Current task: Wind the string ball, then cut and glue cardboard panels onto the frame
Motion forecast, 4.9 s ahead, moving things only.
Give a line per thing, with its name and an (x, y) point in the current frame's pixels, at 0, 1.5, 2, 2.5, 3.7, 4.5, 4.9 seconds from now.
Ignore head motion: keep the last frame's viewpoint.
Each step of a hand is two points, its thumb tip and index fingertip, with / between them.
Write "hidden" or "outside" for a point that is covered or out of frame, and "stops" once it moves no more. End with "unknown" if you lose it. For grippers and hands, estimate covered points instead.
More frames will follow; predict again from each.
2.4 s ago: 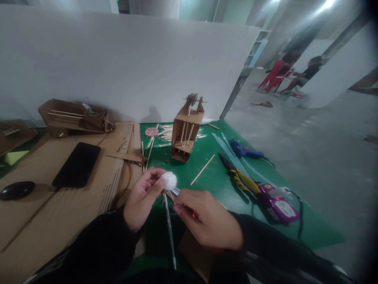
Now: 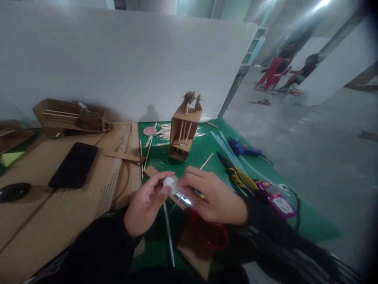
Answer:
white string ball: (171, 185) (171, 185) (176, 193) (163, 176) (169, 189) (162, 175) (169, 182)
left hand: (170, 185)/(173, 174) (172, 188)/(172, 175) (174, 196)/(171, 172) (165, 180)/(163, 167) (172, 195)/(170, 180) (162, 174)/(161, 168) (172, 186)/(170, 175)
right hand: (182, 189)/(179, 195) (182, 196)/(180, 204) (175, 179)/(176, 181) (169, 186)/(171, 193) (176, 177)/(176, 181) (167, 192)/(167, 198) (177, 192)/(176, 197)

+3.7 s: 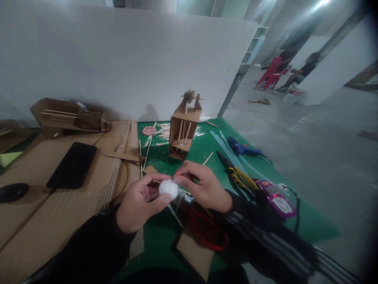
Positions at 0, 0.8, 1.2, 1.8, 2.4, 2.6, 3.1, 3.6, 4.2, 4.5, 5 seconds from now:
white string ball: (168, 189) (161, 175) (168, 182) (166, 181) (169, 186) (170, 189) (164, 183) (165, 181) (170, 188) (170, 184) (164, 178)
left hand: (171, 195)/(169, 180) (161, 174)/(161, 167) (171, 186)/(170, 175) (167, 187)/(165, 170) (173, 193)/(169, 179) (173, 196)/(169, 181) (169, 189)/(161, 175) (167, 185)/(165, 180) (170, 191)/(170, 176) (170, 191)/(169, 176) (165, 182)/(162, 170)
right hand: (175, 177)/(175, 181) (166, 192)/(166, 198) (176, 192)/(175, 197) (169, 178)/(166, 182) (181, 192)/(175, 199) (179, 178)/(174, 181) (167, 184)/(165, 191) (168, 206)/(166, 213) (175, 175)/(173, 179) (173, 171)/(170, 175) (171, 192)/(172, 201)

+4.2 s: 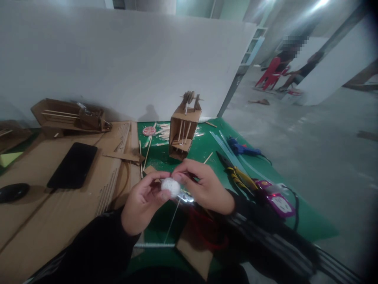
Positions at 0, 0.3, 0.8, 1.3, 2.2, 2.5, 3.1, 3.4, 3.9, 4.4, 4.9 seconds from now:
white string ball: (171, 188) (170, 184) (165, 178) (172, 193) (168, 183) (165, 178) (174, 196) (172, 192) (164, 181) (165, 188) (166, 184)
left hand: (171, 191)/(171, 176) (171, 191)/(169, 176) (165, 182)/(162, 170) (171, 195)/(176, 181) (163, 185)/(166, 171) (163, 178)/(162, 169) (170, 192)/(176, 186) (167, 192)/(166, 177) (164, 179)/(161, 171) (169, 189)/(170, 180) (169, 192)/(168, 175)
right hand: (175, 174)/(174, 179) (173, 170)/(171, 175) (171, 192)/(172, 200) (182, 189)/(180, 195) (171, 182)/(171, 185) (174, 200)/(172, 205) (179, 189)/(174, 192) (171, 172)/(171, 175) (172, 191)/(171, 198) (172, 185)/(169, 191) (165, 167)/(166, 171)

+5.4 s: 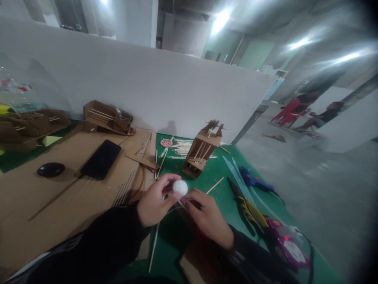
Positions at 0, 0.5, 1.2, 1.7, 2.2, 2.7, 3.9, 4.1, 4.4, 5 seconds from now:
white string ball: (180, 189) (182, 199) (182, 188) (184, 197) (187, 200) (182, 190) (185, 192) (178, 184) (180, 190) (184, 198)
left hand: (182, 193)/(181, 179) (187, 205)/(189, 192) (181, 191)/(180, 180) (186, 203)/(188, 191) (186, 207)/(188, 187) (181, 192)/(180, 180) (183, 195)/(182, 186) (179, 185)/(176, 173) (183, 191)/(181, 181) (188, 207)/(184, 187)
right hand: (183, 199)/(180, 203) (190, 198)/(186, 202) (182, 196)/(180, 200) (193, 199)/(190, 206) (188, 181)/(188, 186) (179, 198)/(176, 204) (179, 189)/(177, 192) (178, 198)/(176, 202) (185, 210)/(182, 216) (192, 187)/(188, 188)

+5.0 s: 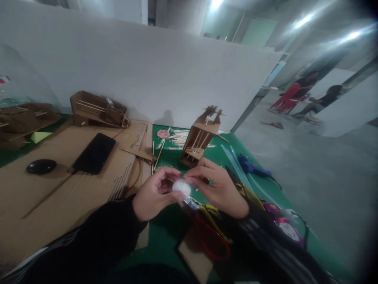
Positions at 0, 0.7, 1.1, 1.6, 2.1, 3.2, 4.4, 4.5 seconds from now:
white string ball: (181, 189) (176, 180) (178, 188) (183, 187) (176, 179) (181, 181) (185, 189) (184, 187)
left hand: (185, 196)/(181, 177) (180, 185)/(178, 172) (183, 188)/(189, 177) (184, 196)/(184, 178) (179, 185)/(175, 172) (181, 188)/(181, 171) (186, 197)/(181, 171) (185, 195)/(185, 173)
right hand: (188, 177)/(184, 178) (177, 200)/(174, 205) (190, 198)/(183, 201) (187, 172)/(184, 176) (176, 194)/(172, 200) (182, 177)/(178, 181) (185, 170)/(182, 172) (183, 169)/(179, 172)

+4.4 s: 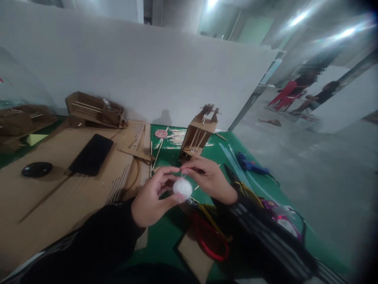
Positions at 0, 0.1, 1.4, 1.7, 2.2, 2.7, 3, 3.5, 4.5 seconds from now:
white string ball: (182, 189) (181, 186) (182, 186) (179, 181) (175, 179) (180, 185) (178, 180) (175, 179) (180, 183)
left hand: (184, 196)/(179, 170) (183, 194)/(182, 173) (181, 193)/(181, 174) (179, 185)/(179, 171) (176, 181)/(173, 171) (180, 190)/(178, 173) (179, 187)/(179, 170) (176, 182)/(174, 169) (180, 192)/(181, 171)
right hand: (182, 169)/(180, 171) (180, 169)/(177, 172) (182, 170)/(181, 173) (178, 176)/(177, 182) (179, 200)/(173, 205) (184, 169)/(181, 172) (180, 173)/(176, 177) (179, 198)/(176, 206) (178, 172)/(175, 175)

